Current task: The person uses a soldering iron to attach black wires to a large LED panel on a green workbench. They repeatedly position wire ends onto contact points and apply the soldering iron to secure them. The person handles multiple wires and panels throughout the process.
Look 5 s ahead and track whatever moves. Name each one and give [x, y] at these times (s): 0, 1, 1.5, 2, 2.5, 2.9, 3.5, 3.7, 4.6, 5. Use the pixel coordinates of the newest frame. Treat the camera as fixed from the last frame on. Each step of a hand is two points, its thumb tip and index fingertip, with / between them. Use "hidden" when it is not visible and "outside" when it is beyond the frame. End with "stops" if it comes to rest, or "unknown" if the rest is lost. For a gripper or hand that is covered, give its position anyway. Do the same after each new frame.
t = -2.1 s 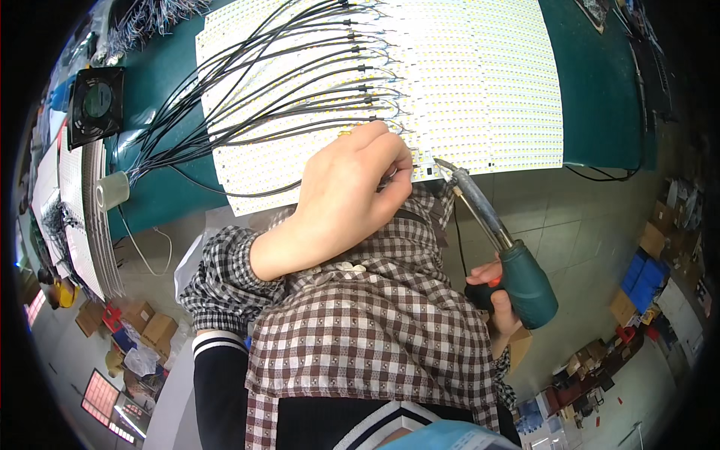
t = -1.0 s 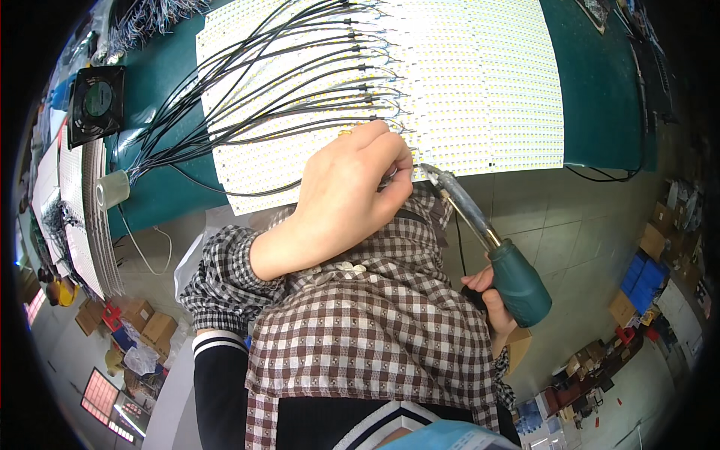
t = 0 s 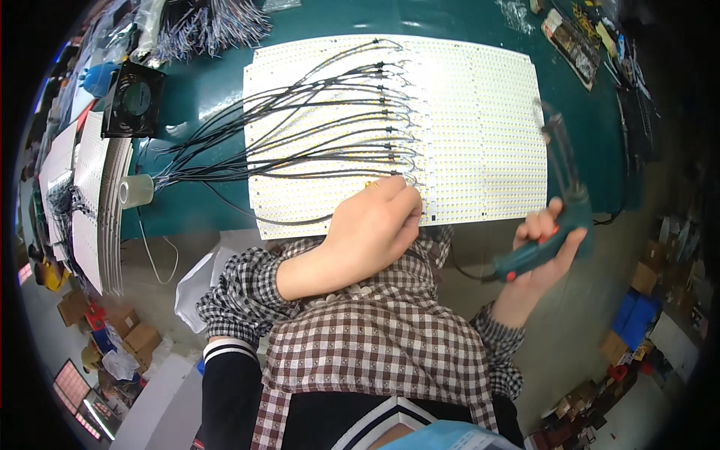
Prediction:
green soldering gun: [571, 216] [572, 156] [588, 161] [582, 164] [577, 167] [574, 168] [598, 191] [606, 194] [631, 173] [622, 182]
white LED panel with many soldered cables: [403, 129] [403, 129] [403, 129] [403, 129] [403, 129] [388, 141] [311, 147] [74, 182] [34, 245] hidden
left hand: [406, 220]/[413, 209] [326, 427]/outside [287, 225]/[287, 249] [284, 207]/[292, 216] [305, 187]/[301, 164] [361, 214]/[354, 182] [166, 303]/[138, 251] unknown
right hand: [585, 236]/[552, 201] [586, 172]/[554, 146] [602, 170]/[576, 142] [546, 100]/[512, 83] [539, 92]/[506, 77] [603, 163]/[577, 138] [620, 193]/[602, 166] [628, 190]/[612, 162] [646, 164]/[625, 137] [638, 176]/[619, 151]

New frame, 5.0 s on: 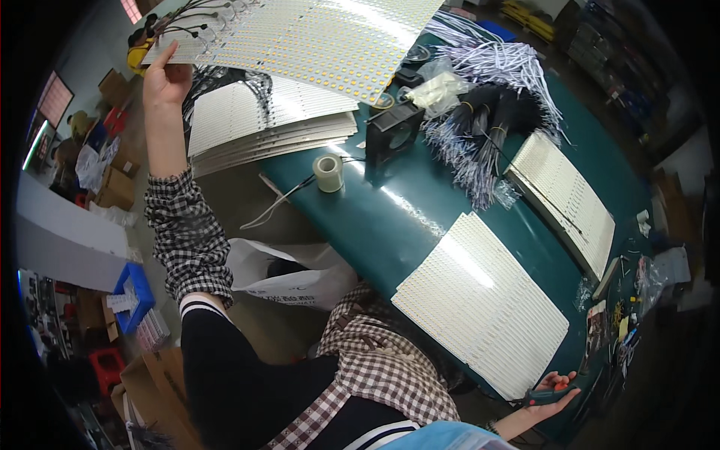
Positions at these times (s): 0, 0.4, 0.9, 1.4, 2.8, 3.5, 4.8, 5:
green soldering gun: [566, 389] [559, 386] [566, 387] [564, 382] [581, 404] [586, 390] hidden hidden
white LED panel with many soldered cables: [304, 28] outside [473, 31] [492, 54] [606, 214] stops
single black cable: [557, 208] [557, 208] [557, 208] [557, 208] [562, 208] [511, 278] stops
thick bundle of black cables: [501, 135] [501, 135] [501, 135] [501, 135] [501, 135] [501, 135] [516, 117] [518, 104]
left hand: [175, 44]/[170, 39] outside outside [419, 20]/[416, 19] [543, 202]/[545, 194] [521, 282]/[525, 273] [537, 114]/[529, 111] [536, 111]/[529, 105]
right hand: [578, 389]/[574, 371] [575, 383]/[569, 368] [576, 386]/[569, 371] [572, 388]/[566, 372] [587, 407]/[584, 391] [595, 387]/[588, 376] [548, 140]/[545, 137] [559, 115]/[564, 114]

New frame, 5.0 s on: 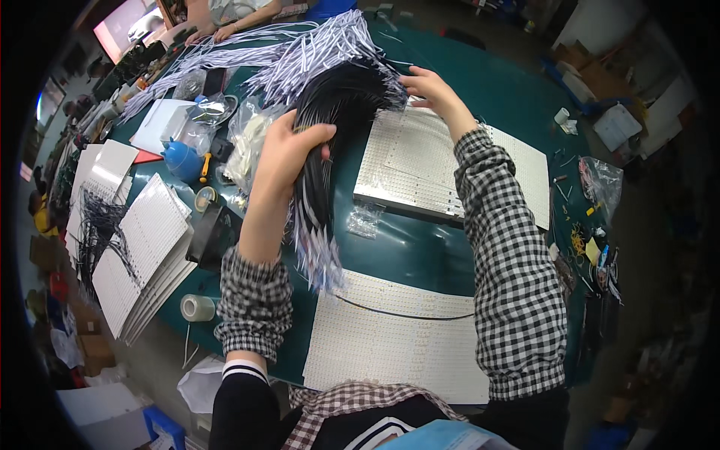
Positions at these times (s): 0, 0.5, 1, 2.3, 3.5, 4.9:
thick bundle of black cables: [315, 129] [390, 243] [468, 247] [446, 222] [419, 214] [431, 220]
yellow rubber band: hidden [373, 330] [456, 320] hidden hidden hidden
left hand: [333, 131]/[326, 124] [407, 264]/[417, 250] [502, 233]/[492, 236] [437, 248]/[438, 237] [412, 220]/[417, 202] [419, 239]/[443, 224]
right hand: [398, 82]/[410, 73] [425, 208]/[408, 219] [462, 310]/[472, 306] [592, 297]/[597, 286] [548, 341]/[551, 355] [548, 355]/[549, 366]

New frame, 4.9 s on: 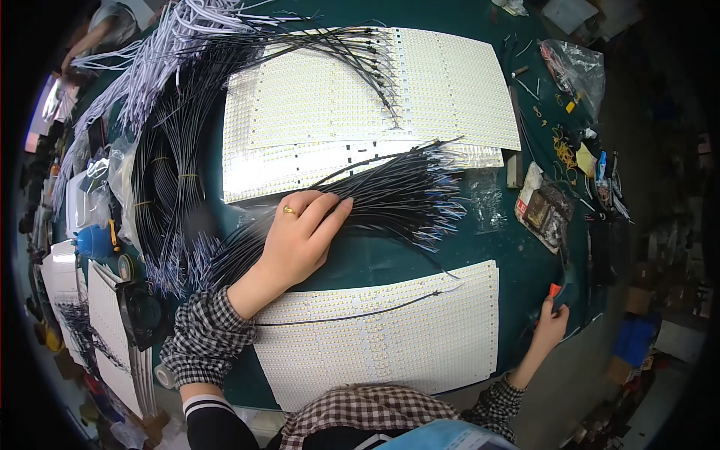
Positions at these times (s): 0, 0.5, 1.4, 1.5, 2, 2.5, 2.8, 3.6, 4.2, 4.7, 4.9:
green soldering gun: [565, 296] [565, 296] [588, 306] [598, 323] [593, 339] [582, 345] [581, 345] [559, 330] [558, 329] [564, 338] [572, 356]
white LED panel: [380, 337] [380, 337] [380, 337] [380, 337] [380, 337] [380, 337] [380, 337] [376, 349] [381, 364] [374, 358] [368, 356]
small bunch of black cables: hidden hidden hidden [357, 206] [295, 205] [375, 409] [381, 402] [356, 385] [356, 385] [356, 385] [350, 373]
left hand: [326, 229]/[348, 199] [343, 227]/[345, 202] [354, 201]/[354, 185] [351, 194]/[351, 179] [300, 129]/[284, 120] [392, 321]/[386, 305] [404, 354]/[402, 332] [367, 343]/[363, 308] [370, 334]/[369, 316] [359, 354]/[358, 328] [352, 365]/[354, 347]
right hand: [550, 296]/[554, 305] [549, 294]/[556, 304] [568, 300]/[568, 298] [579, 306]/[581, 300] [584, 321]/[585, 307] [572, 329]/[574, 316] [567, 332]/[568, 319] [544, 331]/[545, 319] [547, 332]/[547, 318] [551, 337]/[554, 321] [557, 351]/[563, 334]

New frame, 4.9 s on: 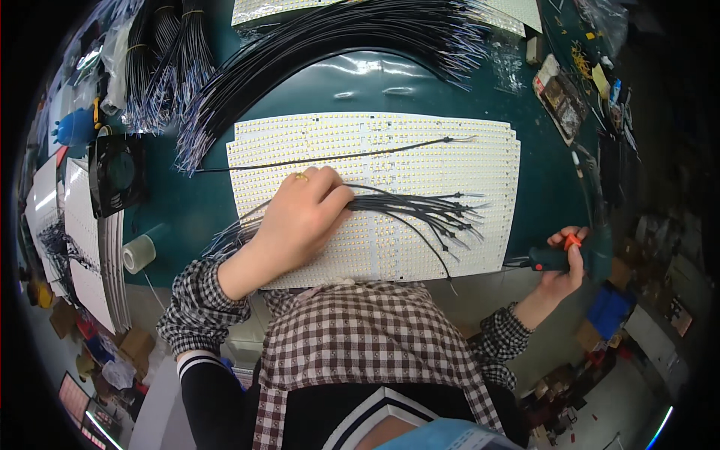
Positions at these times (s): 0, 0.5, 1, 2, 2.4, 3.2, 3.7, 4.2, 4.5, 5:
green soldering gun: [593, 247] [580, 222] [595, 258] [665, 221] [647, 178] [590, 98] [557, 173] [540, 164] [533, 170] [527, 175]
single black cable: [332, 157] [332, 157] [327, 151] [262, 194] [260, 180] [257, 156] [258, 168] [271, 148] stops
small bunch of black cables: [351, 202] [306, 222] [355, 203] stops
left hand: [348, 220]/[354, 191] [337, 213]/[327, 207] [325, 159]/[318, 150] [358, 143]/[353, 136] [338, 109]/[333, 107] [334, 109]/[330, 102] [371, 117]/[366, 113] [376, 110]/[372, 106] stops
right hand: [572, 247]/[577, 230] [572, 226]/[571, 206] [581, 251]/[587, 231] [648, 219]/[639, 190] [498, 53]/[479, 47] [604, 100]/[578, 83] [555, 187]/[530, 165] [530, 184]/[515, 161] [520, 192]/[509, 168] [514, 198]/[503, 174]

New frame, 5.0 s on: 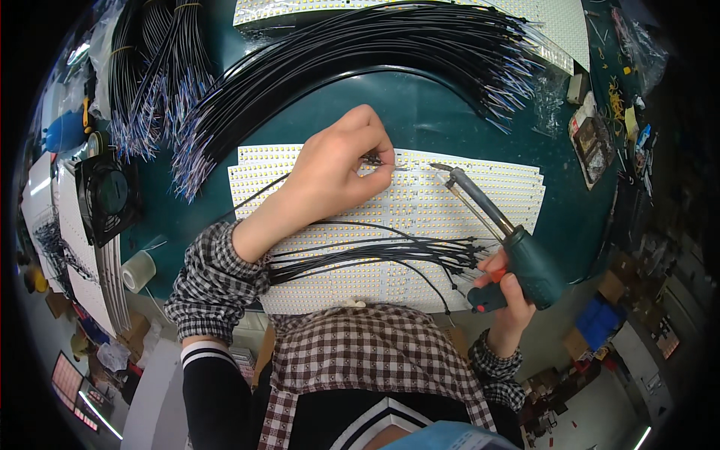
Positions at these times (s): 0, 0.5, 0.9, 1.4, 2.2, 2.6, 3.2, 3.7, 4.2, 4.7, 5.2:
green soldering gun: [525, 253] [510, 262] [504, 265] [501, 264] [508, 264] [515, 265] [514, 264] [503, 264] [499, 263] [509, 263] [533, 276]
right hand: [506, 276]/[503, 243] [485, 284]/[486, 263] [469, 286]/[484, 258] [464, 287]/[482, 257] [475, 285]/[482, 264] [491, 283]/[490, 254] [486, 285]/[488, 263] [471, 286]/[477, 268] [466, 283]/[479, 266] [481, 283]/[485, 259] [511, 292]/[511, 259]

